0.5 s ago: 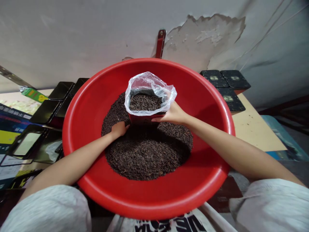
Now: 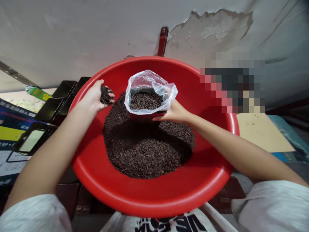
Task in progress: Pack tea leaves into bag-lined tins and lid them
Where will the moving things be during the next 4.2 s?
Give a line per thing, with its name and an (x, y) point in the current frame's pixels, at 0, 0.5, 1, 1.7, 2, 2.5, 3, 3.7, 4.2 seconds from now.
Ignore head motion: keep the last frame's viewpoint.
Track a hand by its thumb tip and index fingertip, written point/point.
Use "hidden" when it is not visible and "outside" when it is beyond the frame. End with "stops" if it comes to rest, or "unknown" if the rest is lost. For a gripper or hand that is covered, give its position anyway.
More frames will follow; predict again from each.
dark red rectangular tea tin: (146, 109) (146, 110) (146, 111) (147, 109) (150, 107) (152, 110) (148, 111) (150, 113) (149, 118)
clear plastic liner bag: (150, 93) (154, 93) (149, 94) (142, 96) (150, 101) (152, 99) (149, 101) (150, 105) (150, 113)
handful of tea leaves: (106, 95) (145, 78) hidden hidden hidden hidden hidden hidden hidden
left hand: (107, 77)/(105, 89) (149, 52)/(148, 65) (137, 73)/(135, 70) (140, 116)/(142, 92) (148, 107)/(142, 103) (152, 108)/(141, 91) (144, 98)/(133, 99) (154, 120)/(151, 98) (145, 114)/(147, 111)
right hand: (152, 122)/(152, 86) (152, 121)/(154, 85) (153, 122)/(153, 87) (154, 104)/(156, 105) (153, 101)/(157, 105) (157, 107)/(166, 103) (162, 116)/(162, 95) (151, 108)/(154, 109) (152, 111)/(153, 112)

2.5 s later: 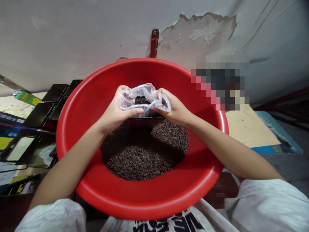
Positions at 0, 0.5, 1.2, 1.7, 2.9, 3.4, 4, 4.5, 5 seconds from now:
dark red rectangular tea tin: (144, 111) (140, 113) (142, 115) (142, 120) (142, 112) (141, 110) stops
clear plastic liner bag: (143, 101) (140, 103) (142, 107) (143, 114) (142, 111) (136, 106) stops
left hand: (143, 110)/(133, 93) (135, 100)/(126, 102) (145, 122)/(142, 100) (138, 116)/(140, 113) (142, 124)/(145, 106) (139, 123)/(140, 108) (142, 120)/(143, 104) (110, 100)/(118, 97) (28, 178)/(29, 175)
right hand: (148, 109)/(157, 104) (153, 118)/(153, 97) (143, 109)/(147, 110) (144, 113)/(146, 113) (146, 122)/(140, 103) (146, 118)/(139, 107) (144, 116)/(138, 100) (143, 125)/(135, 102) (132, 122)/(134, 104)

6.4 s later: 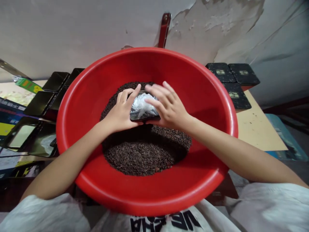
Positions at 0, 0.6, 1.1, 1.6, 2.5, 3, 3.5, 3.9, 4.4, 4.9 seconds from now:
dark red rectangular tea tin: (144, 110) (167, 97) (189, 73) (187, 77) (187, 79) (187, 80) (188, 81) (191, 79) (190, 77) (184, 83)
clear plastic liner bag: (143, 106) (169, 94) (193, 73) (191, 76) (191, 77) (192, 78) (192, 78) (194, 77) (195, 74) (188, 80)
black tin lid: hidden hidden hidden hidden hidden hidden hidden hidden (109, 111) (119, 113)
left hand: (143, 122)/(144, 86) (132, 84)/(128, 80) (150, 96)/(145, 96) (147, 175)/(164, 156) unknown
right hand: (145, 121)/(139, 95) (169, 110)/(168, 87) (182, 91)/(191, 66) (180, 96)/(187, 71) (179, 98)/(186, 72) (178, 101)/(186, 73) (177, 99)/(188, 72) (176, 99)/(190, 72) (179, 94)/(192, 68) (178, 100)/(186, 76)

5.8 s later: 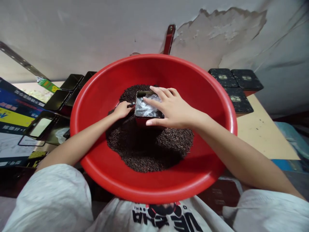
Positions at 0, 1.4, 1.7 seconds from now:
dark red rectangular tea tin: (149, 108) (155, 111) (158, 113)
black tin lid: (123, 108) (154, 102) (159, 101)
left hand: (134, 107)/(133, 109) (162, 108)/(172, 95) (166, 129)/(176, 94)
right hand: (144, 124)/(142, 102) (172, 90)/(167, 83) (168, 89)/(161, 86)

